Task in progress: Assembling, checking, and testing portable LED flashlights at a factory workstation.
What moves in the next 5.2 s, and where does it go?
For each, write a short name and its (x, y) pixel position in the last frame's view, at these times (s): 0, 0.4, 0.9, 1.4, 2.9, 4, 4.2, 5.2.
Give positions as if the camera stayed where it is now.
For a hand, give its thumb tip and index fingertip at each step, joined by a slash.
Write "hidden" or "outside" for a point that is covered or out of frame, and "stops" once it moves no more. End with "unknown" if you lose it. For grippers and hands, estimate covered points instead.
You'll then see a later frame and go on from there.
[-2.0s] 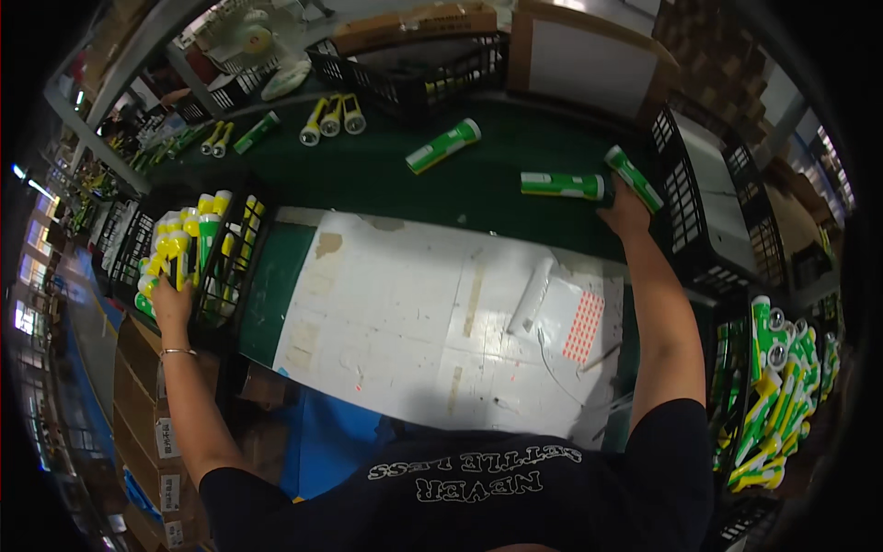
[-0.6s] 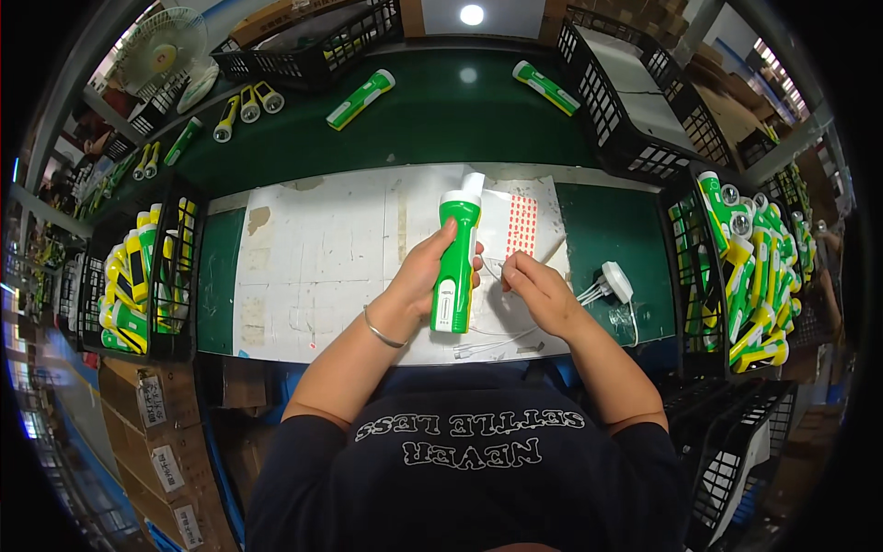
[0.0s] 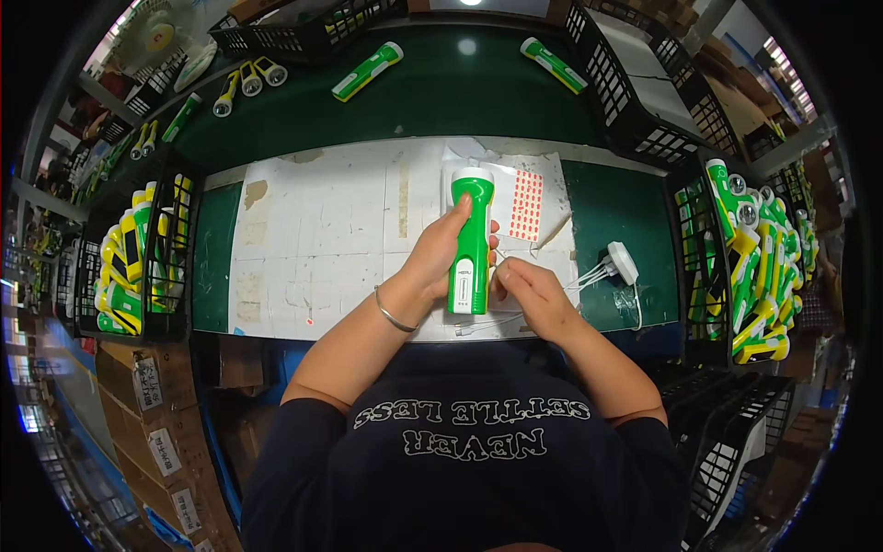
green and yellow flashlight: (470, 241) (475, 231) (458, 224) (459, 242) (471, 224) (317, 158) (183, 183) (132, 244)
green and yellow flashlight: (553, 65) (553, 65) (553, 65) (553, 65) (553, 65) (553, 65) (553, 65) (461, 167)
thin metal pick tool: hidden hidden hidden hidden hidden (506, 235) (504, 230) (493, 207)
left hand: (461, 196)/(489, 224) (477, 200)/(486, 203) (445, 190)/(465, 194) (471, 220)/(472, 208) (475, 266)/(455, 221) (373, 193)/(334, 161) (205, 208)/(181, 195) (431, 129)/(453, 134)
right hand: (501, 275)/(498, 292) (508, 266)/(511, 263) (477, 359)/(496, 353) (494, 249)/(524, 264) (498, 226)/(498, 231) (498, 236)/(503, 239) (528, 141)/(538, 141) (480, 219)/(503, 184)

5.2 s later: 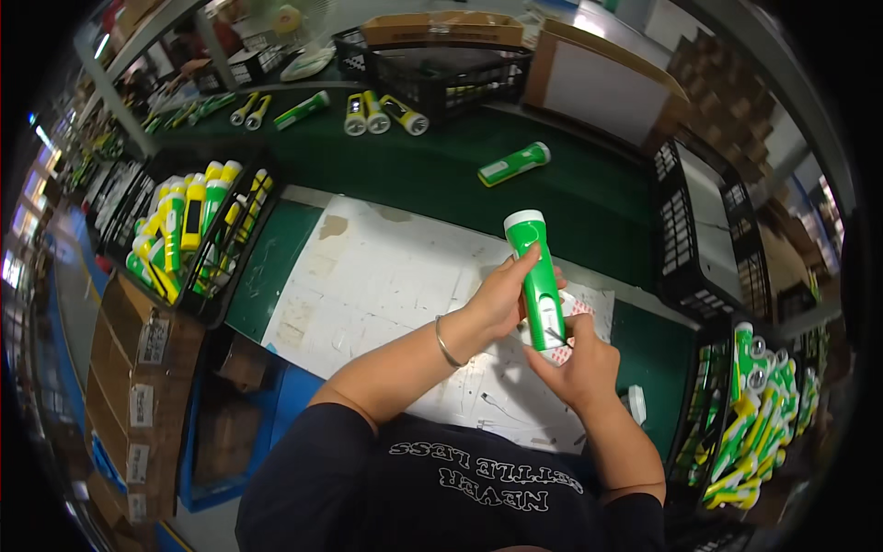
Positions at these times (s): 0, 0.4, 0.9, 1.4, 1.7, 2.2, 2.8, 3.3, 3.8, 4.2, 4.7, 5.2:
green and yellow flashlight: (535, 280) (518, 345) (527, 360) (513, 345) (507, 367) (510, 373) (485, 351) (509, 355) (519, 350) (510, 323) (182, 191) (201, 210)
white charging cable: (557, 384) (557, 384) (557, 384) (557, 384) (557, 384) (557, 384) (549, 353) (555, 398) (552, 402) (541, 376) (534, 384) (534, 384)
thin metal pick tool: (556, 335) (567, 405) hidden hidden hidden hidden (549, 324) (554, 353) (550, 362) (548, 357) (553, 360) (557, 363)
left hand: (532, 248)/(545, 255) (533, 314)/(546, 332) (544, 336)/(547, 343) (512, 308)/(537, 338) (536, 363)/(531, 348) (461, 395)/(472, 364) (495, 375)/(488, 348) (514, 383)/(509, 349) (507, 381)/(509, 343) (495, 347)/(492, 307) (196, 206)/(169, 183) (428, 154)/(430, 131)
right hand: (541, 342)/(571, 319) (540, 407)/(560, 386) (540, 401)/(544, 398) (493, 430)/(520, 434) (542, 377)/(567, 391) (549, 405)/(558, 352) (539, 337)/(553, 328) (535, 364)/(534, 365) (533, 373)/(534, 374) (533, 366)/(534, 371) (560, 360)/(559, 354) (543, 368)/(543, 360)

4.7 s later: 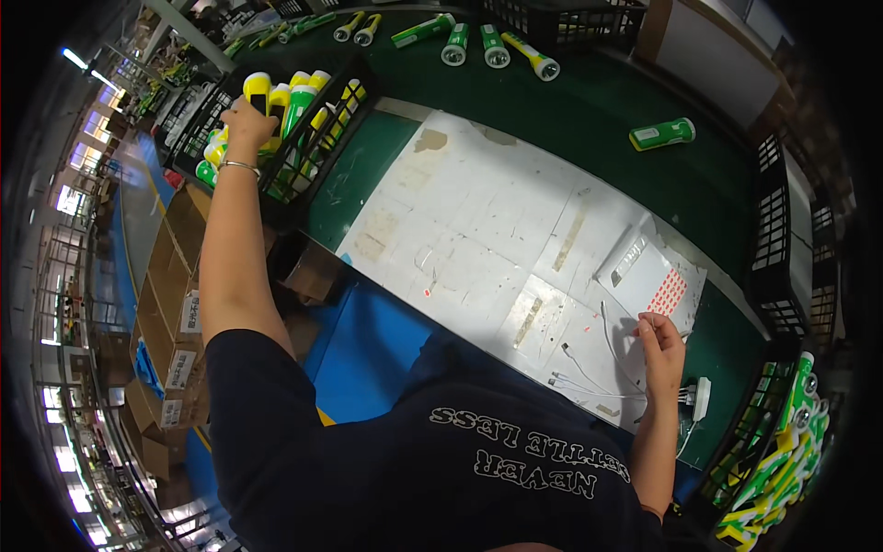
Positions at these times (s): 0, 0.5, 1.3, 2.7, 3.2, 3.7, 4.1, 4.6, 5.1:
green and yellow flashlight: (257, 101) (278, 120) hidden hidden hidden hidden hidden hidden hidden
green and yellow flashlight: (662, 134) (662, 134) (641, 231) (606, 303) (600, 314) (600, 327) (584, 302) (609, 310) (623, 302)
thin metal pick tool: (636, 322) (638, 326) (609, 347) hidden hidden hidden hidden hidden (649, 322)
left hand: (272, 120)/(242, 98) (529, 84)/(532, 60) (630, 207)/(651, 225) (604, 260)/(619, 281) (615, 295)/(611, 287) (527, 329)/(541, 301) (564, 336)/(576, 291) (588, 338)/(592, 284) (591, 323)/(608, 274)
right hand: (641, 325)/(640, 317) (624, 328)/(625, 320) (594, 346)/(596, 335) (568, 394)/(583, 396) (623, 331)/(636, 359) (631, 361)/(650, 305) (611, 319)/(622, 299) (617, 318)/(616, 320) (626, 311)/(624, 315)

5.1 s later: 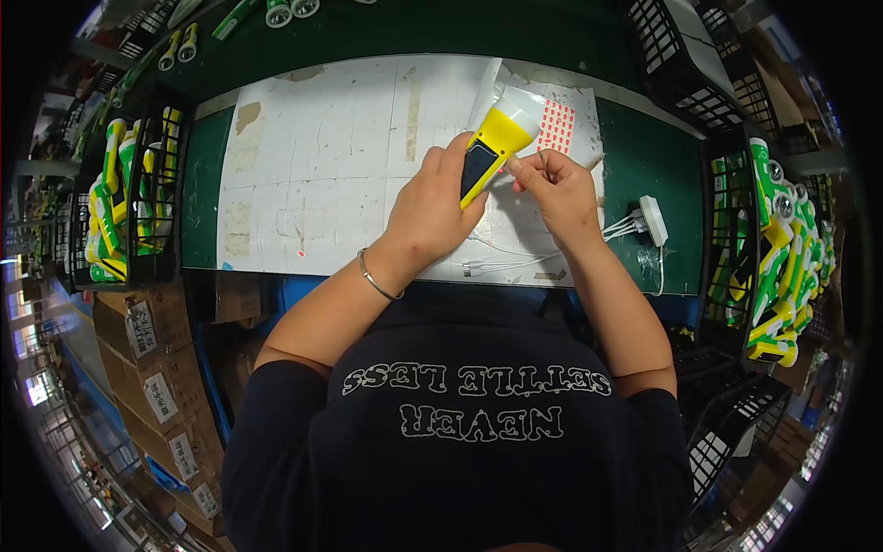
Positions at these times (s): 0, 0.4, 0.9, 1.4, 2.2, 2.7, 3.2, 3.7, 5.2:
green and yellow flashlight: (487, 155) (198, 94) (101, 181) (106, 177) hidden hidden hidden hidden hidden
green and yellow flashlight: outside outside outside outside outside (403, 32) (476, 147) (485, 173) (470, 200)
white charging cable: (531, 204) (522, 232) stops
thin metal pick tool: (544, 166) hidden hidden hidden (538, 180) (540, 196) (552, 206) (537, 217) hidden
left hand: (477, 198)/(465, 137) (230, 117)/(175, 109) (129, 196)/(99, 168) (144, 170)/(112, 161) outside (426, 25)/(441, 38) (472, 112)/(497, 125) (480, 125)/(510, 138) (500, 201)/(498, 158)
right hand: (508, 166)/(511, 172) (535, 189)/(538, 191) (529, 174)/(529, 170) (523, 149)/(526, 146) (521, 189)/(523, 182) (518, 200)/(521, 193) (537, 218)/(537, 212) (539, 227)/(528, 224) (531, 176)/(540, 157)

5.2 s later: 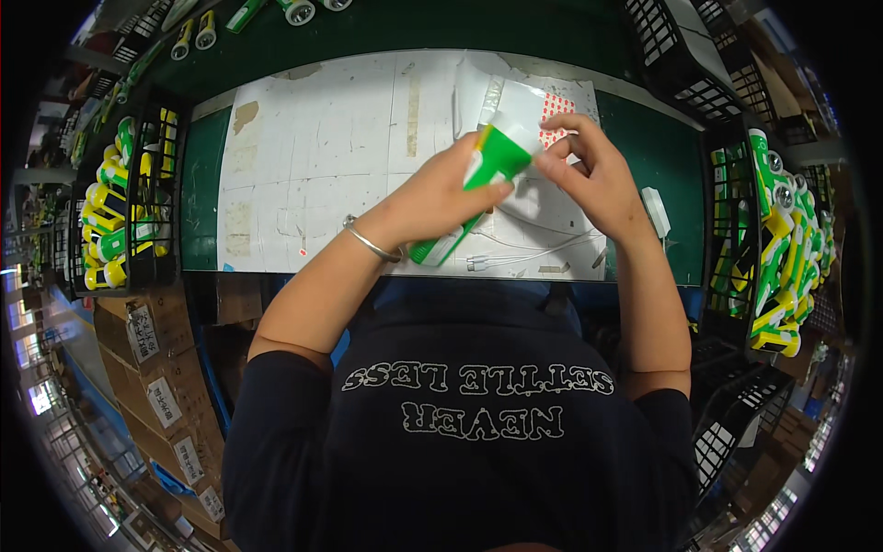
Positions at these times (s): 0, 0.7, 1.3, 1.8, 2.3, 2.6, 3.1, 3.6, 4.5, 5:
green and yellow flashlight: (476, 190) (441, 175) (488, 160) (487, 154) (97, 168) (100, 182) hidden hidden hidden hidden
green and yellow flashlight: (335, 3) (335, 3) (335, 3) (335, 3) (335, 3) (335, 3) outside (440, 86) (493, 164) (478, 154)
white charging cable: (538, 225) (504, 207) (539, 213) (527, 206) (517, 211) stops
thin metal pick tool: hidden hidden hidden (540, 164) hidden hidden hidden (520, 191) hidden hidden
left hand: (505, 193)/(501, 150) (452, 219)/(440, 167) (485, 209)/(467, 153) (476, 197)/(462, 141) (127, 171)/(106, 183) (119, 165)/(102, 166) (353, 6)/outside (435, 35)/(469, 52) (501, 120)/(512, 128) (452, 102)/(497, 124)
right hand: (535, 167)/(544, 149) (484, 191)/(493, 163) (513, 178)/(508, 179) (507, 174)/(506, 175) (536, 183)/(531, 177) (528, 186)/(526, 175) (518, 205)/(520, 194) (508, 198)/(507, 188) (530, 205)/(536, 205) (481, 285)/(509, 280)

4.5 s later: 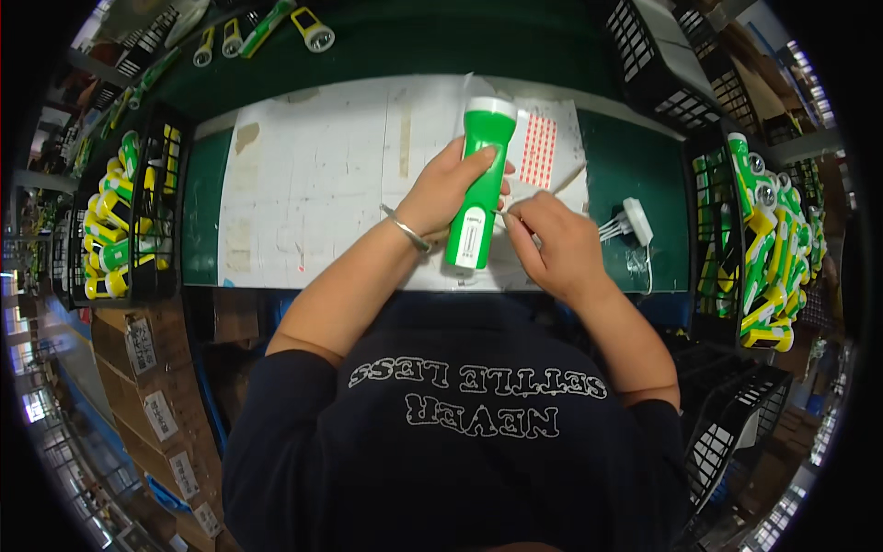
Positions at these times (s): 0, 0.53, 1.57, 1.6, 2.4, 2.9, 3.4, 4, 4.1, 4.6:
green and yellow flashlight: (479, 185) (464, 176) (451, 209) (444, 206) (464, 190) (477, 184) (222, 112) (39, 343) (26, 309) hidden
white charging cable: (505, 221) (505, 221) (505, 221) (505, 221) (521, 220) (527, 223) (510, 232) (475, 180) stops
left hand: (485, 143)/(496, 151) (440, 128)/(482, 148) (428, 253)/(425, 211) (438, 245)/(430, 203) (471, 226)/(455, 178) (468, 224)/(457, 169) (261, 133)/(215, 123) (33, 291)/(26, 277) (27, 319)/(18, 293) unknown
right hand: (513, 220)/(519, 221) (470, 297)/(496, 291) (496, 220)/(496, 163) (489, 212)/(492, 163) (502, 189)/(498, 182) (505, 196)/(502, 196) (520, 207)/(520, 204) (499, 203)/(499, 196) (501, 201)/(501, 195) (479, 220)/(481, 212)

